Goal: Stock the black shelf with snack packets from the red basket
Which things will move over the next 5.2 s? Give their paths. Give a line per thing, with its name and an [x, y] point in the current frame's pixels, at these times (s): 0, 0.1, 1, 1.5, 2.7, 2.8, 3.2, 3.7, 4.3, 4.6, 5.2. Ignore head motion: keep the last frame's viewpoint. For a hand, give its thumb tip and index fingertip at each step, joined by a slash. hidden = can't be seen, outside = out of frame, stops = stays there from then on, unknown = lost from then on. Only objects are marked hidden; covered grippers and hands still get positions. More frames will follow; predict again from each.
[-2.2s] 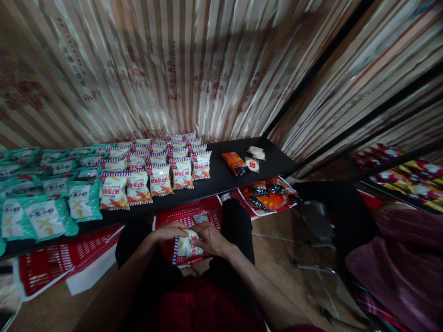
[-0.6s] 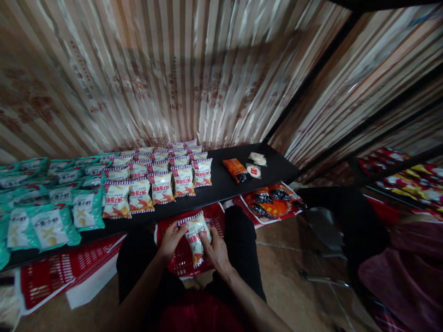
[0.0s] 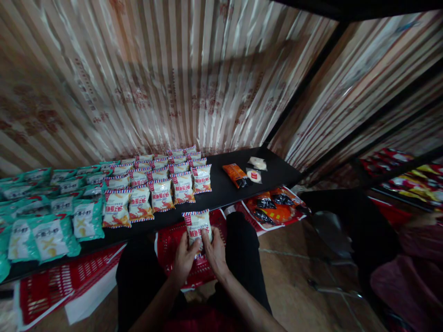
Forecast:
white shrimp snack packet with striped edges: [198, 230] [196, 228] [199, 212] [205, 199] [192, 195] [192, 194] [189, 192] stops
left hand: [200, 239]/[196, 232] [198, 238]/[194, 232] [195, 221]/[192, 215] [201, 206]/[197, 201] [189, 203]/[184, 197] [188, 201]/[183, 195] [186, 200]/[179, 191] [188, 209]/[180, 194] [184, 222]/[189, 209] [184, 222]/[189, 211] [188, 212]/[193, 198]
right hand: [205, 231]/[205, 232] [203, 230]/[204, 230] [202, 221]/[202, 216] [207, 208]/[208, 202] [195, 203]/[195, 197] [194, 201]/[194, 195] [192, 199]/[192, 190] [192, 198]/[192, 190] [191, 199]/[193, 191] [190, 199]/[193, 192] [193, 201]/[197, 190]

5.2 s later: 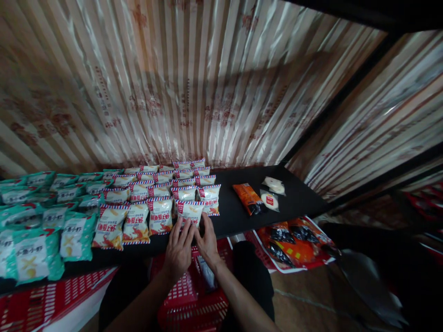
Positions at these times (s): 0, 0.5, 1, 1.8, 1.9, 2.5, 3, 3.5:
left hand: [188, 242]/[195, 226] [194, 232]/[199, 219] [195, 229]/[200, 216] [193, 228]/[199, 215] [192, 229]/[199, 216] [178, 238]/[179, 221] [161, 230]/[161, 215] [160, 241]/[161, 223]
right hand: [196, 227]/[201, 213] [212, 216]/[218, 206] [211, 209]/[220, 201] [214, 210]/[221, 203] [214, 212]/[223, 203] [197, 227]/[201, 213] [192, 226]/[198, 212] [190, 224]/[197, 214]

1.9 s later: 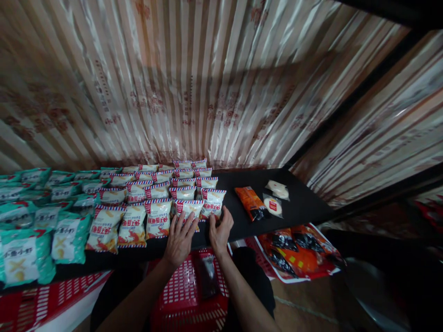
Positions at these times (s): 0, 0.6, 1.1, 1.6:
left hand: [191, 234]/[198, 220] [176, 243]/[177, 226] [158, 234]/[158, 219] [156, 245]/[157, 227]
right hand: [215, 216]/[224, 207] [195, 232]/[200, 218] [190, 230]/[197, 216] [188, 229]/[196, 217]

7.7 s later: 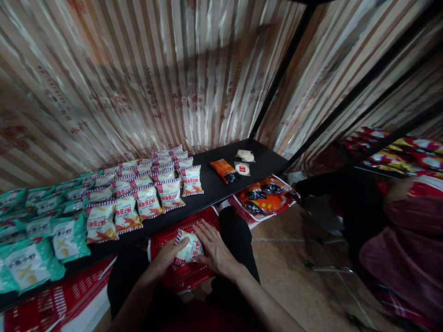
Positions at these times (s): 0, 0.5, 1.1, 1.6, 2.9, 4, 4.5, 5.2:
white shrimp snack packet with striped edges: [187, 247] [190, 242] [187, 238] [188, 239] [196, 214] [195, 188] stops
left hand: [187, 238]/[188, 240] [186, 234]/[186, 232] [180, 223]/[180, 223] [174, 219]/[179, 218] [193, 227]/[193, 220] [186, 220]/[190, 214] [191, 219]/[195, 209] [188, 217]/[198, 208]
right hand: [199, 258]/[193, 227] [192, 254]/[192, 225] [190, 238]/[187, 232] [189, 238]/[187, 232] [200, 223]/[199, 214] [198, 195]/[199, 189] [195, 196]/[196, 192] [198, 189]/[204, 179]

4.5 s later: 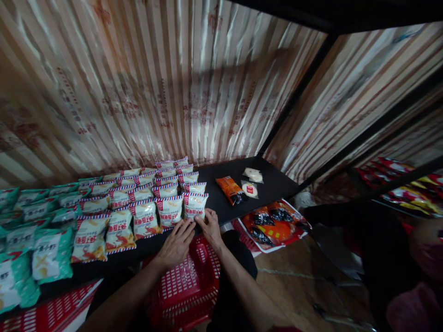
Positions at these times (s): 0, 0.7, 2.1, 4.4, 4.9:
right hand: [197, 217]/[198, 212] [201, 210]/[208, 198] [210, 190]/[203, 185] [205, 169]/[196, 172] [202, 170]/[193, 171]

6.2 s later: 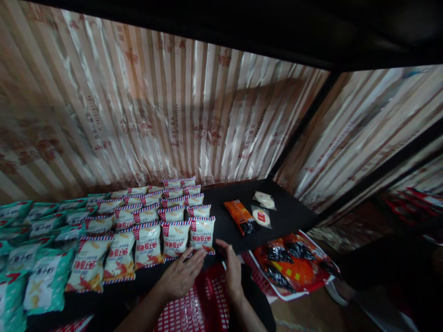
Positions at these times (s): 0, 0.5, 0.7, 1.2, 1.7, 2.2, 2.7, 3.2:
left hand: [194, 275]/[206, 261] [183, 278]/[198, 265] [184, 279]/[199, 266] [188, 286]/[197, 267] [194, 292]/[201, 271] [187, 302]/[194, 280] [192, 287]/[200, 267] [199, 283]/[205, 262]
right hand: [230, 246]/[217, 242] [218, 258]/[209, 250] [219, 262]/[209, 255] [209, 269]/[201, 257] [217, 285]/[206, 275] [213, 288]/[200, 281] [216, 269]/[205, 267] [217, 261]/[205, 259]

